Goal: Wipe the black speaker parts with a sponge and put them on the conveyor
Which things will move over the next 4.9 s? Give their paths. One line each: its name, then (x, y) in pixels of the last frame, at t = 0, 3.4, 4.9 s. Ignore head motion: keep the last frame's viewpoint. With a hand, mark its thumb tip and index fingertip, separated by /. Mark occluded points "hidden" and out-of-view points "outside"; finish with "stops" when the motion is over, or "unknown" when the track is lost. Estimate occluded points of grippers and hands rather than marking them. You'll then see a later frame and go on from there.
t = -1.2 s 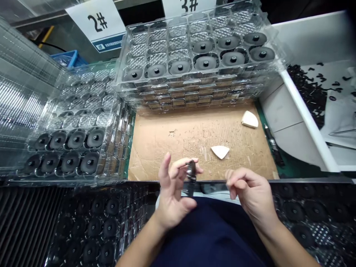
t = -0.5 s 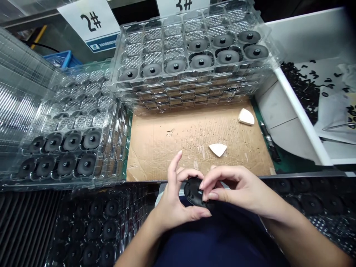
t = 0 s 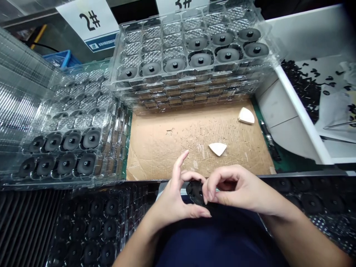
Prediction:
black round speaker part: hidden outside (178, 166)
white triangular sponge: (218, 149) (218, 149) (180, 153)
left hand: (210, 218)/(187, 151) (172, 149)/(175, 147) (169, 168)/(179, 153)

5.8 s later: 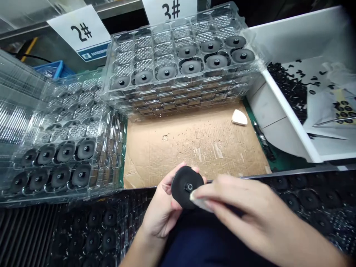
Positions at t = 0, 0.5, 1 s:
black round speaker part: (187, 188) (181, 187) (176, 186)
white triangular sponge: (201, 201) (170, 192) (188, 155)
right hand: (204, 202)/(188, 202) (187, 190)/(170, 189) (187, 161)/(178, 156)

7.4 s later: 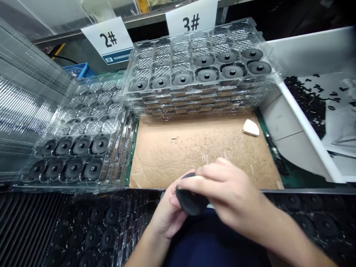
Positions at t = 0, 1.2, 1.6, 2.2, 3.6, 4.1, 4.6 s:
black round speaker part: (192, 194) (197, 184) (200, 195) (193, 194) hidden (188, 196) (186, 196)
white triangular sponge: hidden (200, 192) (201, 174) (201, 156) hidden (206, 154) (204, 157)
left hand: (181, 198)/(194, 173) (202, 197)/(196, 169) (194, 197)/(197, 174) (176, 205)/(192, 172) unknown
right hand: (203, 184)/(181, 189) (202, 194)/(186, 187) (218, 185)/(197, 180) (208, 162)/(194, 158) (201, 194)/(179, 197) (207, 150)/(202, 147) (209, 173)/(202, 166)

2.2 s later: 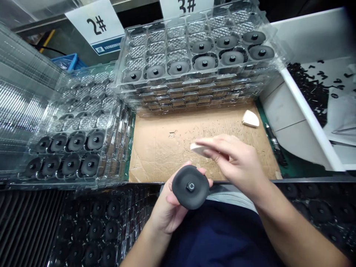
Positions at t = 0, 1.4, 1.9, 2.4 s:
black round speaker part: (190, 187) hidden (186, 190) (183, 189)
right hand: (206, 155)/(191, 151) (198, 187)/(176, 191) (206, 143)/(200, 140) (208, 166)/(200, 159)

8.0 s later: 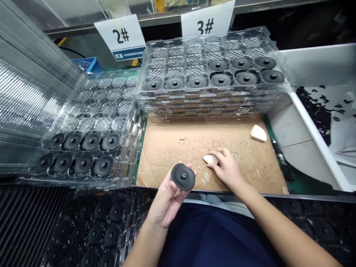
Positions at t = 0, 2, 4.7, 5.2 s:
white triangular sponge: (210, 159) (199, 173) (239, 201) (219, 183)
right hand: (209, 162)/(205, 157) (200, 176)/(187, 173) (242, 204)/(216, 203) (221, 184)/(200, 185)

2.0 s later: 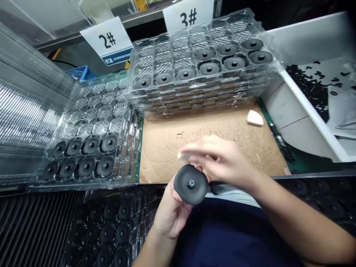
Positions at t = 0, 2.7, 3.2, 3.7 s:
white triangular sponge: (188, 156) (221, 173) (205, 161) (194, 154)
right hand: (193, 162)/(181, 162) (231, 181)/(207, 183) (211, 165)/(193, 171) (201, 159)/(188, 156)

